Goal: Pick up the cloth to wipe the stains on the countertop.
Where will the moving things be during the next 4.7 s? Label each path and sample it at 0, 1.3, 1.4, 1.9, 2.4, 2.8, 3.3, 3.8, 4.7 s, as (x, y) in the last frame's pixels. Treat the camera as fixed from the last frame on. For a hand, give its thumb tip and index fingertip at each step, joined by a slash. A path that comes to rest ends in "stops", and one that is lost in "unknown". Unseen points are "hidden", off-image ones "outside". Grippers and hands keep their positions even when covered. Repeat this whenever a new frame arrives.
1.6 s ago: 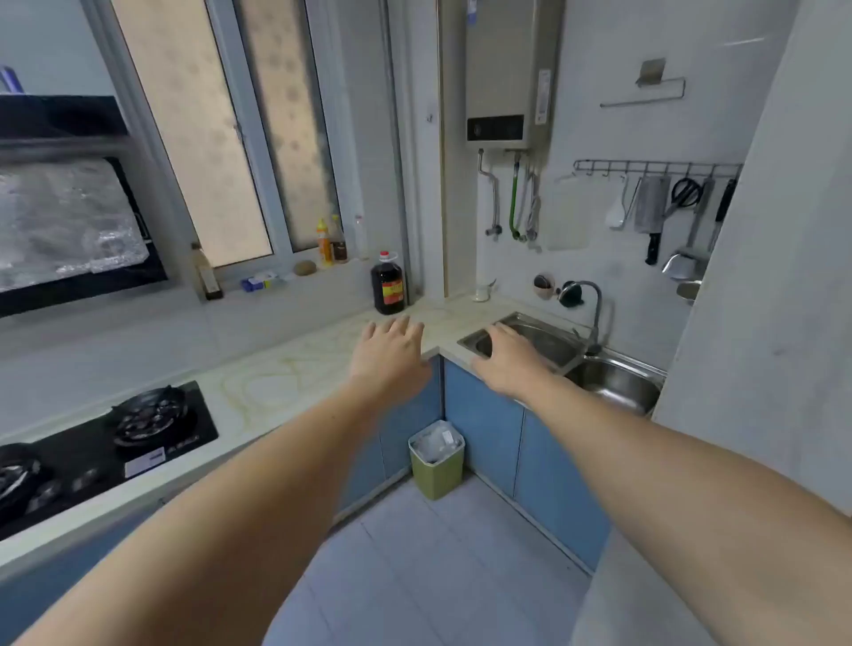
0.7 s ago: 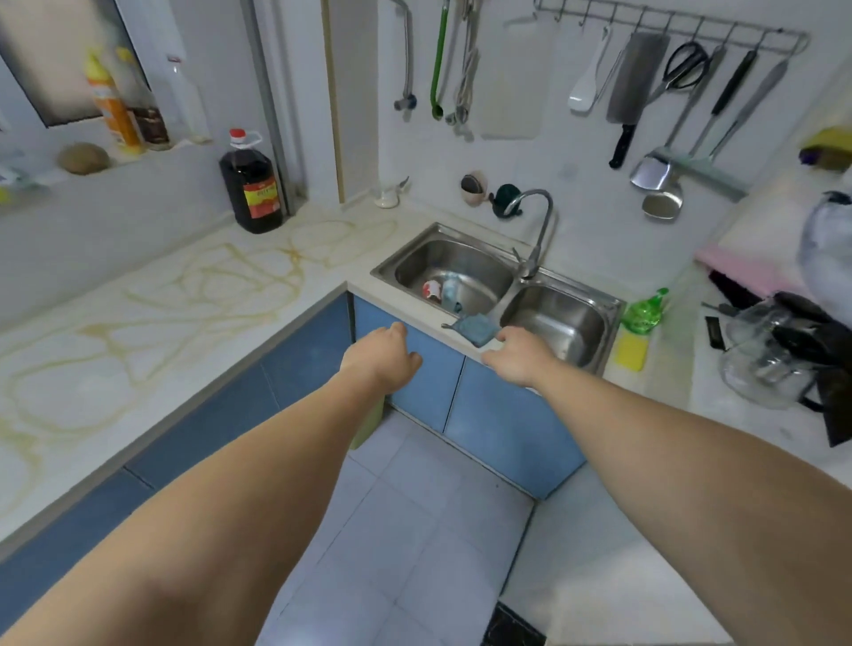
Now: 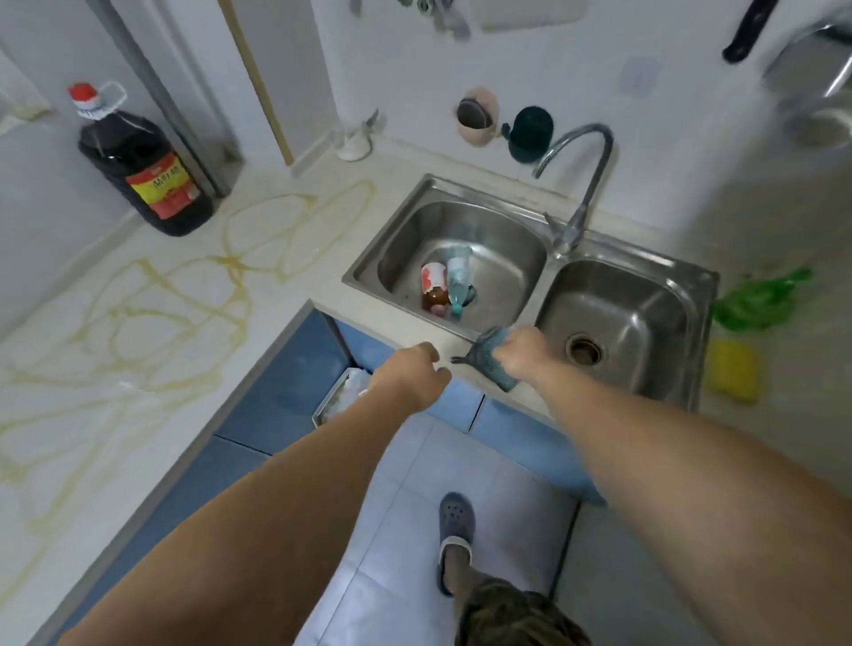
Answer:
blue cleaning cloth: (490, 356) (302, 234) (305, 227) (348, 206) (387, 166) (391, 173) (383, 177) (386, 168) (350, 182)
left hand: (442, 366)/(431, 356) (284, 231)/(285, 230) (288, 227)/(289, 222) (329, 191)/(335, 189) (345, 184)/(328, 178) (352, 200)/(316, 175) (357, 208)/(325, 174) (353, 208)/(336, 176) (340, 198)/(324, 181)
right hand: (502, 354)/(509, 362) (301, 224)/(305, 227) (308, 216)/(310, 218) (352, 195)/(357, 197) (390, 164)/(392, 158) (393, 174)/(394, 166) (382, 175)/(380, 176) (389, 167)/(390, 171) (352, 183)/(352, 186)

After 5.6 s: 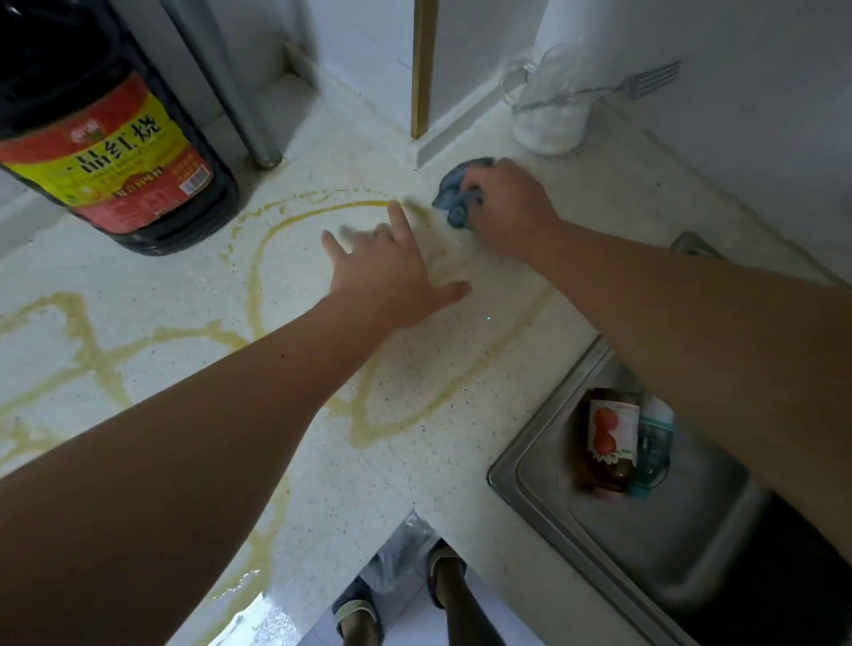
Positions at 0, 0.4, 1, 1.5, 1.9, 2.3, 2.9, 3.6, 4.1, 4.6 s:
blue cleaning cloth: (459, 189) (444, 215) (494, 199) (525, 224) (574, 233) (586, 257) (464, 303) (355, 217) (325, 200) (278, 191)
left hand: (469, 284)/(390, 200) (474, 294)/(394, 202) (466, 288)/(411, 195) (480, 318)/(427, 209) (481, 320)/(432, 208) (468, 324)/(419, 216) (447, 329)/(393, 219) (341, 274)/(327, 255) (256, 289)/(273, 283) (168, 288)/(194, 288)
right hand: (477, 202)/(467, 197) (456, 237)/(452, 241) (503, 215)/(503, 230) (537, 240)/(538, 242) (581, 240)/(576, 239) (595, 264)/(592, 262) (472, 320)/(471, 309) (368, 238)/(366, 254) (344, 202)/(334, 206) (291, 202)/(293, 204)

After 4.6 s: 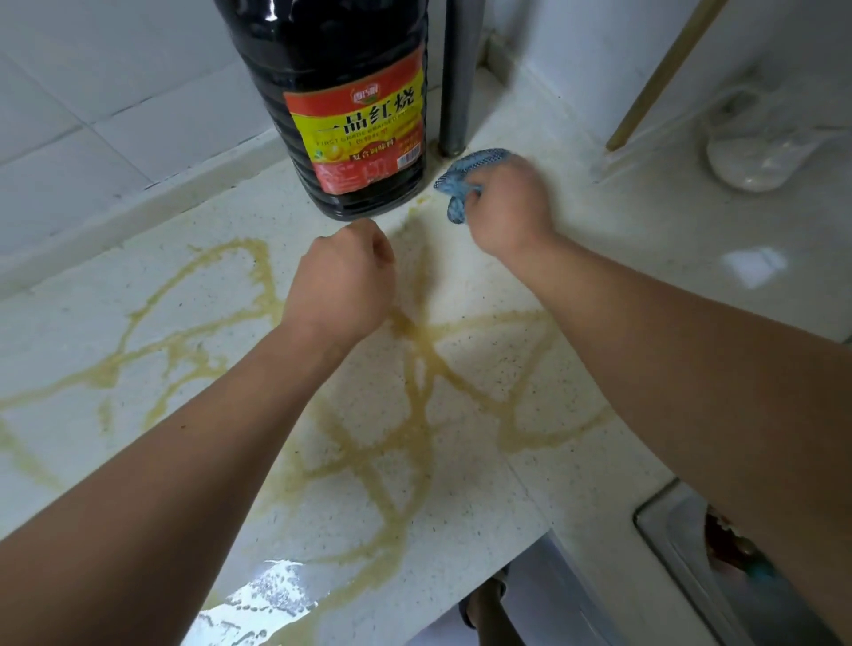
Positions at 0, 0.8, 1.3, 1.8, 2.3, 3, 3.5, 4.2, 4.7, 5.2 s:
blue cleaning cloth: (465, 180) (439, 203) (476, 241) (504, 280) (613, 238) (580, 347) (692, 371) (508, 386) (517, 283) (462, 246)
left hand: (368, 254)/(386, 259) (353, 262)/(363, 264) (486, 311)/(424, 237) (530, 357)/(457, 236) (504, 317)/(467, 216) (510, 311)/(470, 223) (565, 416)/(532, 322) (450, 404)/(433, 328) (379, 392)/(345, 315) (367, 381)/(349, 344)
right hand: (477, 192)/(471, 194) (449, 222)/(443, 202) (481, 263)/(472, 228) (512, 296)/(485, 270) (623, 249)/(610, 227) (595, 368)/(580, 331) (697, 390)/(696, 355) (522, 410)/(515, 370) (515, 303)/(527, 266) (453, 269)/(467, 233)

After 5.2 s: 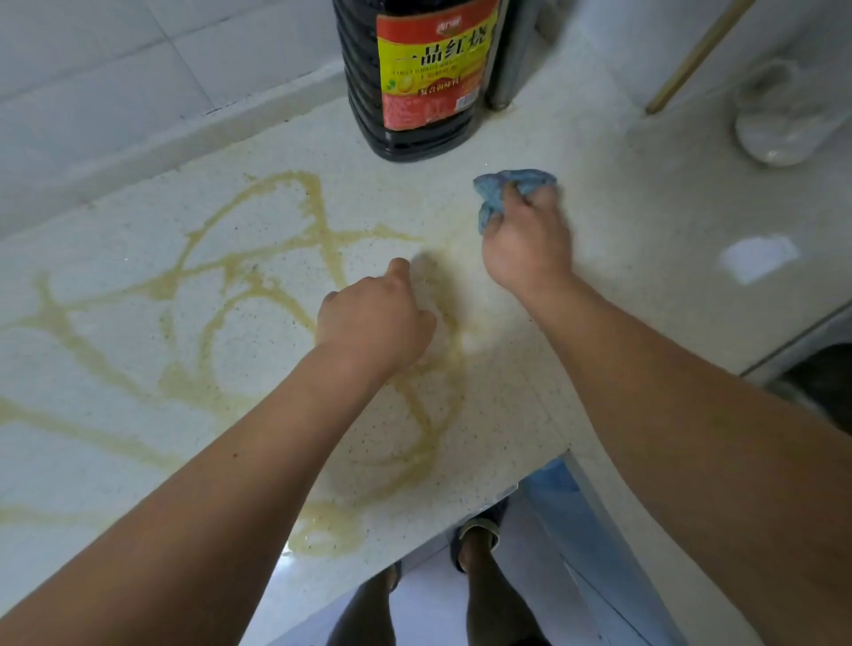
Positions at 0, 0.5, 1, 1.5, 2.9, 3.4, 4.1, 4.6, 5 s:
blue cleaning cloth: (506, 193) (427, 211) (422, 229) (527, 234) (633, 286) (536, 335) (527, 347) (578, 341) (645, 370)
left hand: (418, 304)/(399, 273) (421, 316)/(403, 274) (418, 316)/(401, 281) (459, 322)/(409, 286) (542, 372)/(465, 267) (544, 427)/(462, 307) (522, 428)/(459, 323) stops
right hand: (497, 213)/(510, 182) (433, 234)/(422, 207) (440, 239)/(418, 209) (533, 247)/(532, 214) (636, 304)/(626, 275) (546, 361)/(534, 323) (538, 368)/(524, 330) (589, 365)/(584, 326) (648, 392)/(657, 356)

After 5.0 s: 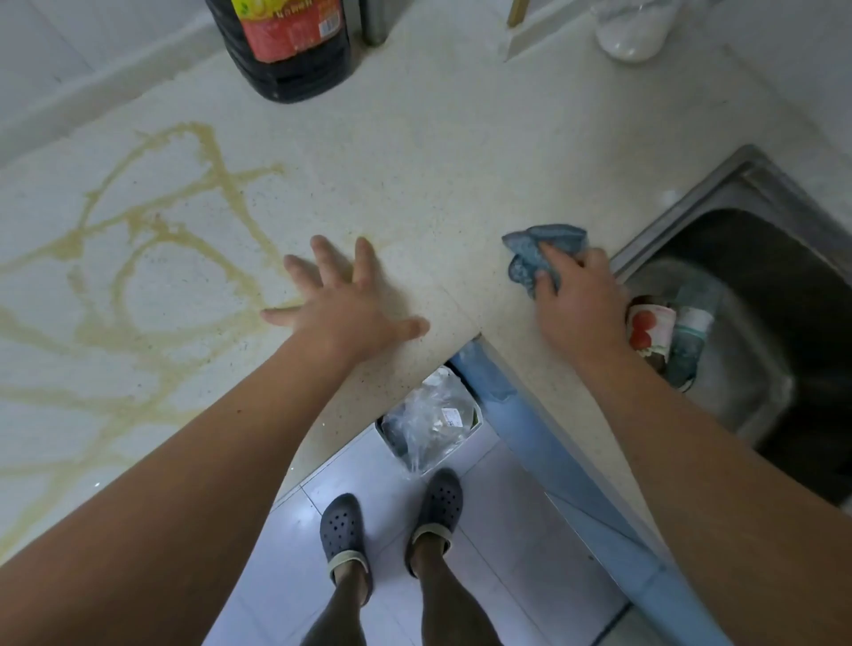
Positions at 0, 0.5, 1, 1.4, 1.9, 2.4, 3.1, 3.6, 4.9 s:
blue cleaning cloth: (539, 252) (482, 270) (406, 268) (378, 253) (310, 294) (365, 210) (236, 239) (262, 204) (220, 133)
left hand: (430, 321)/(362, 236) (425, 328)/(356, 234) (333, 348)/(261, 261) (331, 346)/(261, 261) (333, 345)/(259, 263) (305, 332)/(227, 242) (271, 311)/(188, 233) (268, 309)/(185, 232) (171, 303)/(57, 237)
right hand: (543, 269)/(548, 239) (478, 291)/(484, 258) (408, 290)/(411, 255) (382, 277)/(377, 239) (324, 316)/(313, 276) (368, 228)/(369, 195) (239, 254)/(242, 233) (269, 209)/(262, 186) (225, 144)/(228, 119)

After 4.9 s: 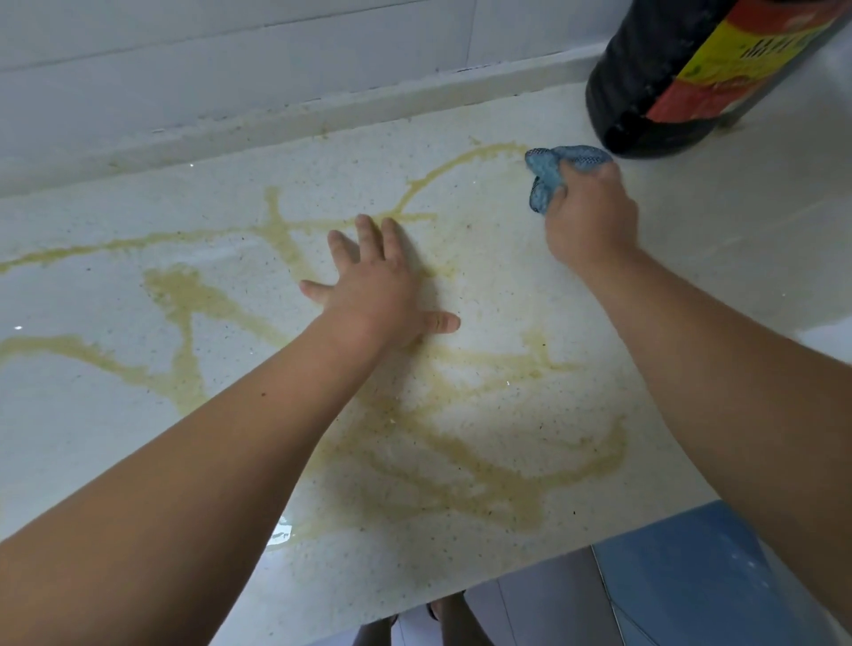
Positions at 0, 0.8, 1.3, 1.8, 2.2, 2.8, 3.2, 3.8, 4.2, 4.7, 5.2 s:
blue cleaning cloth: (558, 169) (519, 152) (432, 172) (518, 162) (529, 205) (508, 269) (564, 303) (529, 384) (538, 431) (545, 459) (435, 482)
left hand: (459, 321)/(381, 217) (464, 298)/(385, 189) (417, 324)/(326, 211) (420, 351)/(334, 233) (422, 349)/(344, 227) (463, 396)/(391, 274) (464, 398)/(402, 278) (477, 479)/(420, 354) (497, 485)/(429, 353) (523, 516)/(463, 386) (429, 551)/(356, 406)
right hand: (564, 184)/(568, 157) (528, 167)/(526, 145) (427, 201)/(425, 182) (508, 178)/(513, 164) (532, 219)/(530, 189) (510, 296)/(507, 264) (559, 324)/(560, 287) (541, 407)/(520, 373) (549, 460)/(533, 414) (561, 492)/(551, 440) (444, 514)/(439, 462)

